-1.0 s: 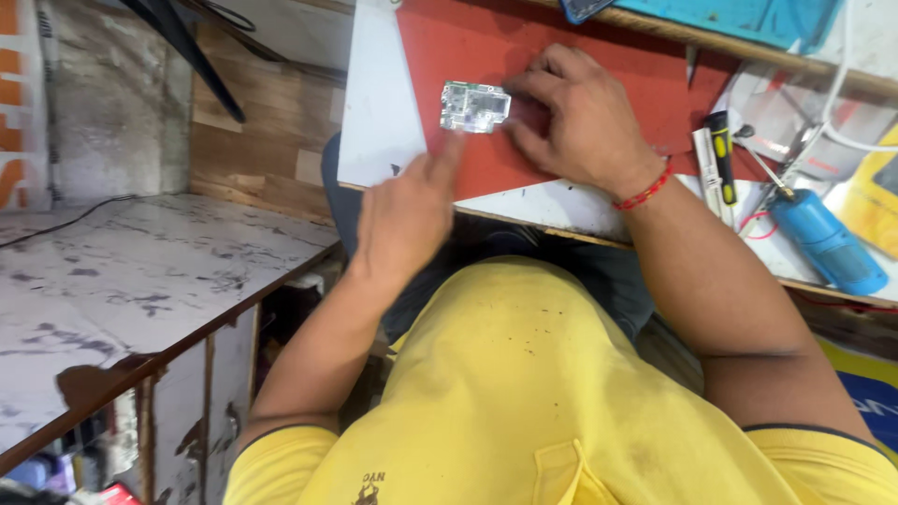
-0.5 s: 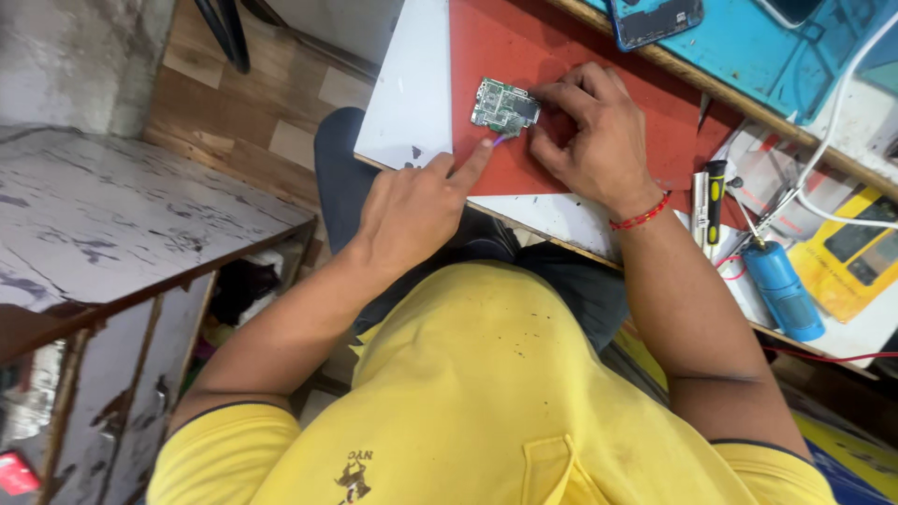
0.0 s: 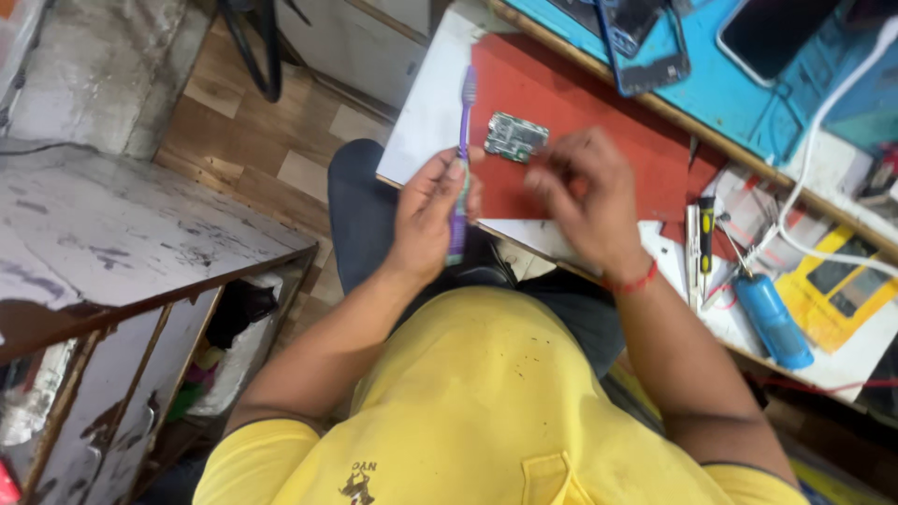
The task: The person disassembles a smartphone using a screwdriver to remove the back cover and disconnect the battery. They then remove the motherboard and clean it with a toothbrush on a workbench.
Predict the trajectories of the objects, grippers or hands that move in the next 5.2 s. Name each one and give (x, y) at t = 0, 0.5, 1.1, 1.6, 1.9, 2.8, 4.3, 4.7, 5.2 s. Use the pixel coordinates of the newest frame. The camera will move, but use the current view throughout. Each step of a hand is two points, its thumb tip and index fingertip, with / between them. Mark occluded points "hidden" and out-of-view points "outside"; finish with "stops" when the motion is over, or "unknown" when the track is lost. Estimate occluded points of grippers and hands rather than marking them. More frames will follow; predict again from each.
small green circuit board: (516, 137) (516, 137) (518, 96) (517, 99) (525, 107) (546, 114) (549, 125) (544, 133) (525, 135)
purple toothbrush: (463, 157) (576, 153) (532, 142) (540, 143) (550, 137) (559, 126) (527, 151) (547, 135) (535, 139)
left hand: (469, 172)/(483, 153) (520, 147)/(513, 71) (523, 158)/(505, 116) (519, 162)/(499, 109) (519, 164)/(503, 113) (525, 164)/(507, 113) (517, 165)/(501, 128) (515, 172)/(500, 132) (514, 170)/(494, 127)
right hand: (528, 180)/(534, 156) (583, 195)/(564, 177) (565, 198)/(547, 141) (575, 193)/(551, 138) (576, 190)/(560, 140) (582, 193)/(562, 138) (579, 196)/(551, 142) (572, 201)/(549, 151) (571, 192)/(553, 141)

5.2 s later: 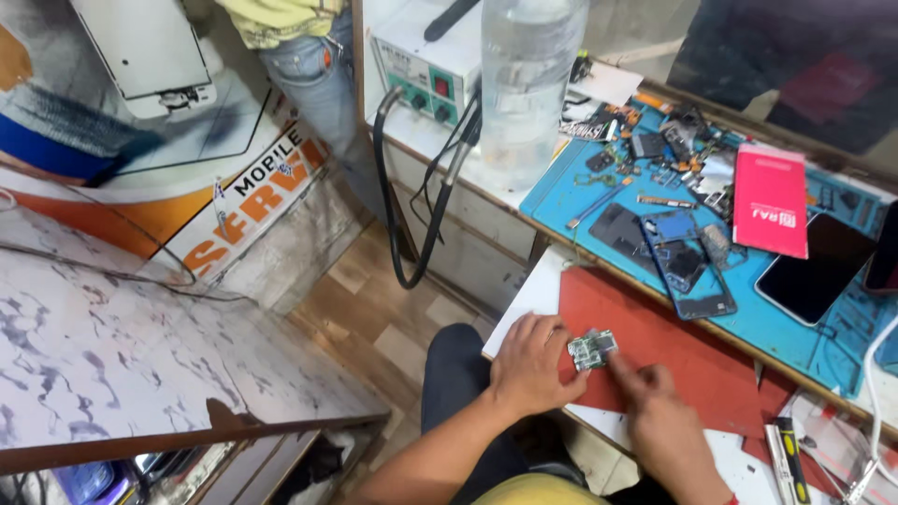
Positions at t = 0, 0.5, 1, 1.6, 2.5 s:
purple toothbrush: (600, 350) (590, 352) (581, 354) (623, 348) (620, 349)
right hand: (632, 400)/(615, 354) (640, 403)/(621, 352) (634, 401)/(610, 353) (653, 402)/(632, 352) (652, 403)/(625, 353)

